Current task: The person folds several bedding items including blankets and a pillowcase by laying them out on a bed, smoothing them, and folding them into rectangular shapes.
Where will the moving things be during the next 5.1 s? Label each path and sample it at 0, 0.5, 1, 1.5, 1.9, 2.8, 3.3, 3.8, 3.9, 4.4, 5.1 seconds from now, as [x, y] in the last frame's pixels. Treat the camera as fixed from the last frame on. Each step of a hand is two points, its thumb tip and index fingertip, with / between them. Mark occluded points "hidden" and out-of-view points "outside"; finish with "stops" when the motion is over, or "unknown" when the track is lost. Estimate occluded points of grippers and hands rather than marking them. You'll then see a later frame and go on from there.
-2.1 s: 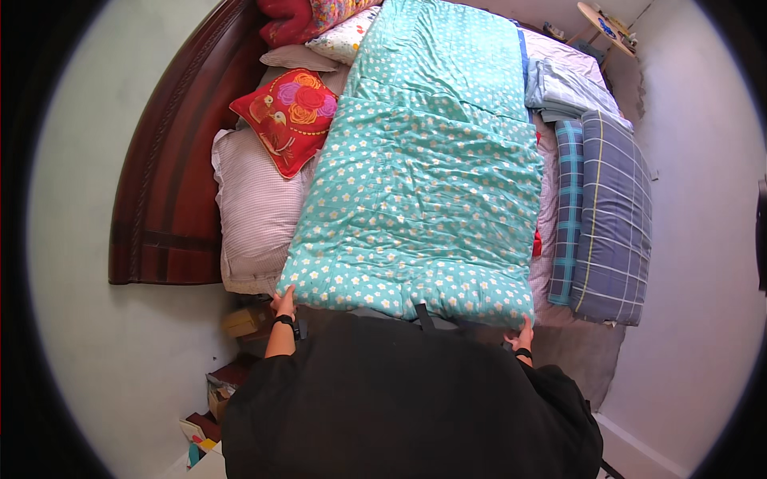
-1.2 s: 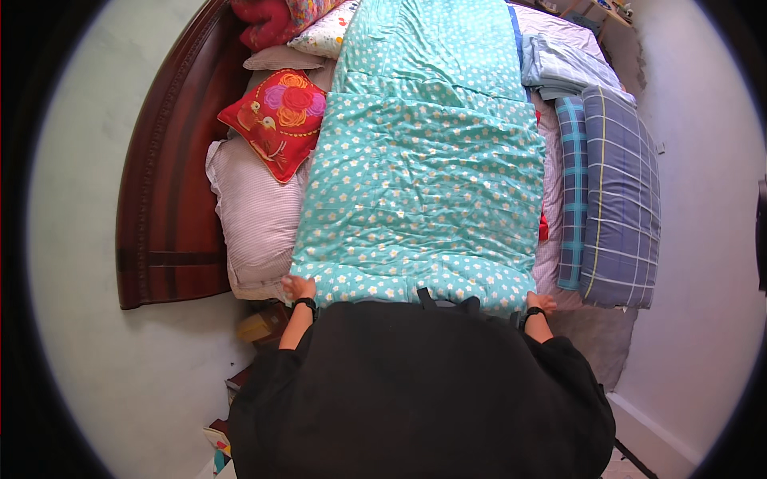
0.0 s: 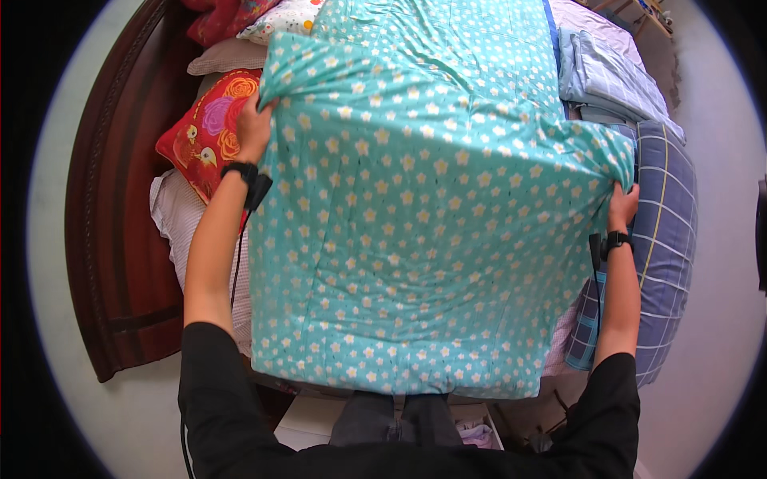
teal floral quilt: [419, 222] [417, 255] [410, 261] [414, 315] [408, 360] [415, 296] [436, 231] [433, 217] [432, 216] [460, 228] [544, 226]
left hand: [274, 96]/[267, 87] [306, 297]/[292, 277] [288, 357]/[290, 355] [265, 363]/[265, 357] [245, 401]/[246, 394] [248, 347]/[250, 341] [255, 194]/[271, 196] [301, 269]/[299, 267] [275, 243]/[285, 244] [287, 208]/[276, 204] [542, 337]/[572, 318]
right hand: [613, 177]/[625, 180] [528, 340]/[532, 334] [498, 375]/[491, 377] [555, 390]/[563, 377] [562, 419]/[568, 403] [554, 366]/[554, 357] [601, 265]/[586, 252] [480, 367]/[474, 365] [477, 385]/[472, 383] [480, 413]/[474, 411] [530, 388]/[523, 387]

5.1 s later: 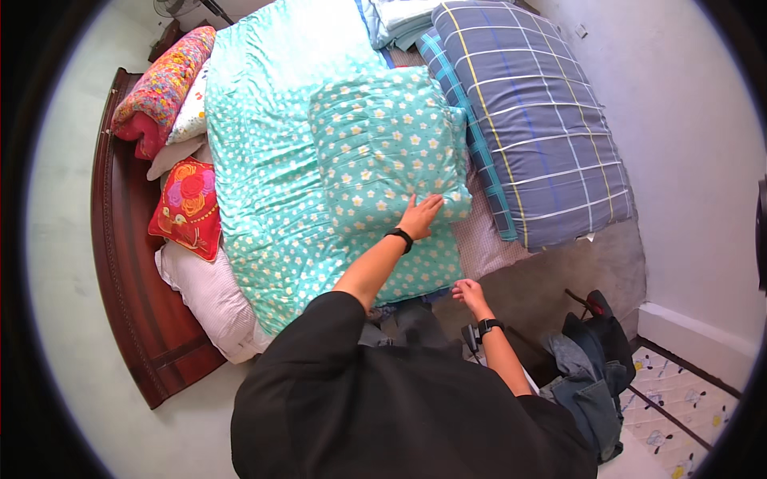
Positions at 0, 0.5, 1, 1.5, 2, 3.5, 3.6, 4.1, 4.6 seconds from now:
teal floral quilt: [386, 146] [388, 146] [338, 142] [319, 175] [322, 171] [531, 70] [561, 119] [540, 99] [540, 99]
teal floral quilt: [276, 150] [276, 150] [276, 150] [276, 150] [276, 150] [276, 150] [276, 150] [276, 150] [311, 193]
left hand: [428, 225]/[441, 196] [428, 211]/[436, 173] [284, 205]/[263, 197] [243, 249]/[257, 247] [255, 236]/[267, 233] [473, 34]/[459, 30] [485, 73]/[473, 70] [368, 273]/[361, 270] [323, 325]/[311, 327]
right hand: [459, 279]/[455, 281] [460, 194]/[458, 195] [330, 191]/[327, 175] [421, 198]/[425, 211] [433, 187]/[429, 192] [572, 226]/[566, 218] [563, 232]/[554, 225] [471, 266]/[470, 266] [461, 271]/[472, 261]

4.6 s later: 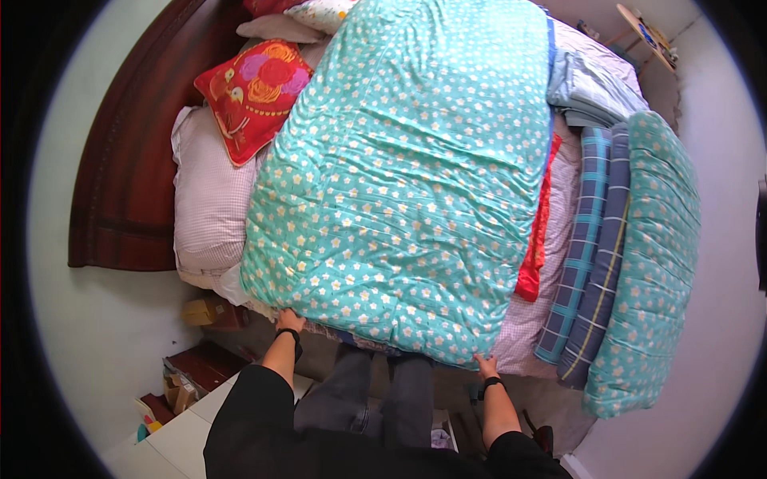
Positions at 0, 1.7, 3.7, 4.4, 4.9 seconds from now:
teal floral quilt: [401, 180] [388, 151] [361, 420] [387, 222] [466, 117]
left hand: [304, 316]/[287, 307] [222, 213]/[233, 212] [119, 400]/[114, 381] [181, 291]/[186, 286] outside
right hand: [472, 351]/[485, 346] [612, 273]/[602, 274] unknown

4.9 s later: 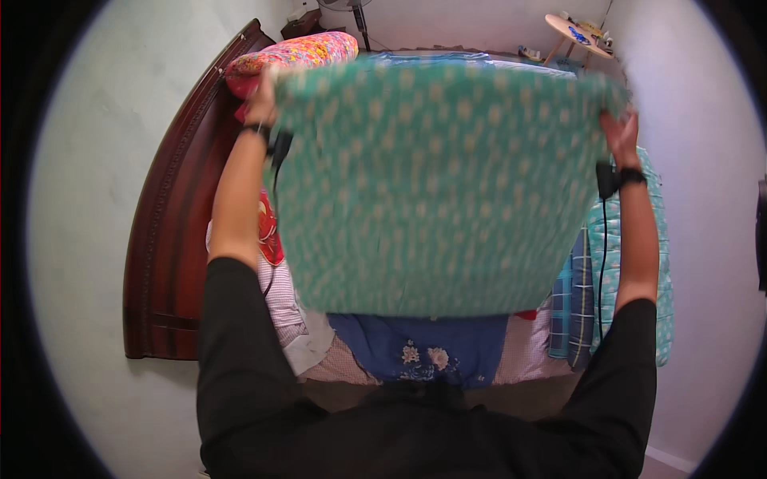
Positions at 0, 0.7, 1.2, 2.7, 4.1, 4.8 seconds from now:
teal floral quilt: [437, 192] [426, 190] [427, 184] [418, 296] [420, 228] [443, 282]
left hand: [274, 72]/[288, 74] [355, 264]/[343, 280] [337, 234]/[338, 234] [319, 369]/[324, 370] [336, 251]/[338, 262] [286, 269]/[294, 258]
right hand: [627, 114]/[611, 112] [512, 273]/[513, 286] [523, 237]/[527, 238] [516, 379]/[520, 381] [497, 267]/[492, 273] [555, 275]/[551, 266]

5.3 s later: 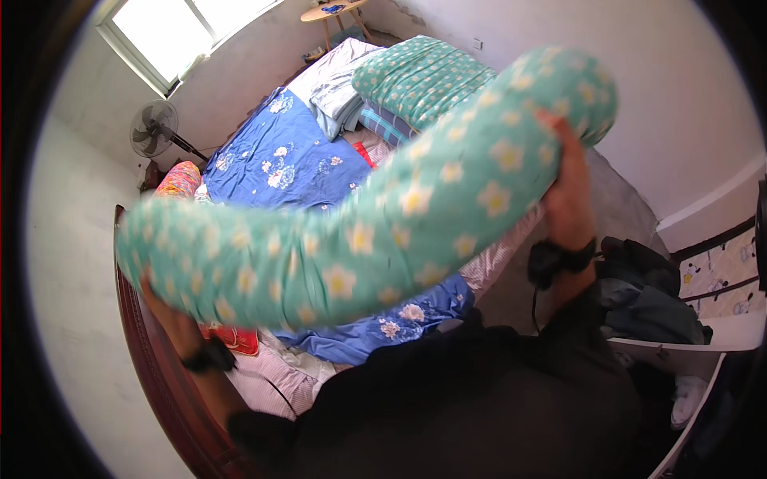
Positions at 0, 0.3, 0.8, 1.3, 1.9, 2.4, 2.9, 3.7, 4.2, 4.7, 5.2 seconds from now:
teal floral quilt: [372, 234] [462, 31] [487, 110] [462, 107] stops
blue floral sheet: [282, 165] [282, 165] [282, 165] [282, 165] [320, 269] [319, 293] [311, 309] [315, 281] [288, 266] [292, 270] [303, 269]
left hand: [187, 278]/[156, 246] [226, 10]/[233, 5] [398, 86]/[391, 92] [408, 269]/[403, 268] [403, 400]/[396, 407] [370, 344]/[359, 358] [356, 354]/[360, 354] [383, 307]/[353, 309] [389, 305]/[387, 301] [384, 310]/[372, 305] [339, 339]/[330, 346]
right hand: [551, 113]/[532, 105] [637, 51]/[632, 41] [528, 171]/[529, 170] [483, 237]/[482, 239] [463, 280]/[470, 276] [461, 297]/[466, 289] [485, 286]/[483, 282] [369, 274]/[363, 284] [393, 290]/[369, 286] [381, 273]/[378, 265] [348, 258]/[353, 241]

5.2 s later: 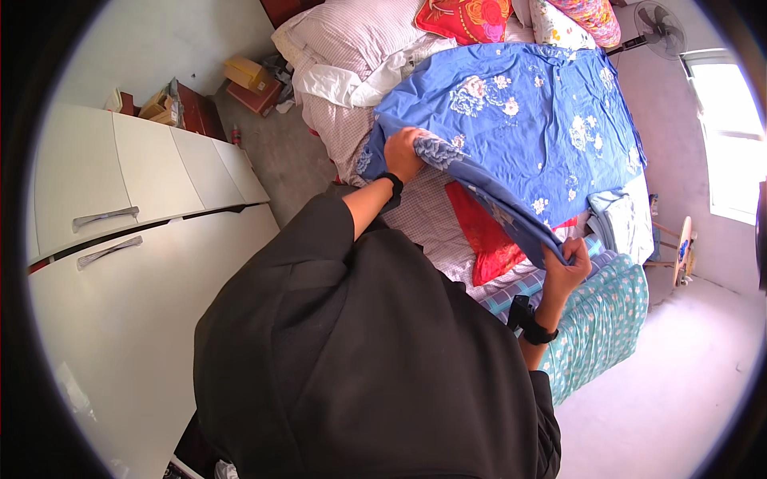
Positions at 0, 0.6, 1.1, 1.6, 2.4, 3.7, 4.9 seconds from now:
blue floral sheet: [515, 138] [512, 134] [511, 137] [505, 144] [492, 162] [403, 154] [517, 124]
left hand: [428, 146]/[424, 132] [416, 141]/[389, 141] [397, 149]/[418, 154] [319, 70]/[327, 70] [313, 101]/[322, 93] outside outside
right hand: [550, 239]/[566, 256] [579, 241]/[595, 266] [610, 276]/[621, 298] [553, 313]/[570, 303] [453, 400]/[460, 401] outside [487, 387]/[489, 381]

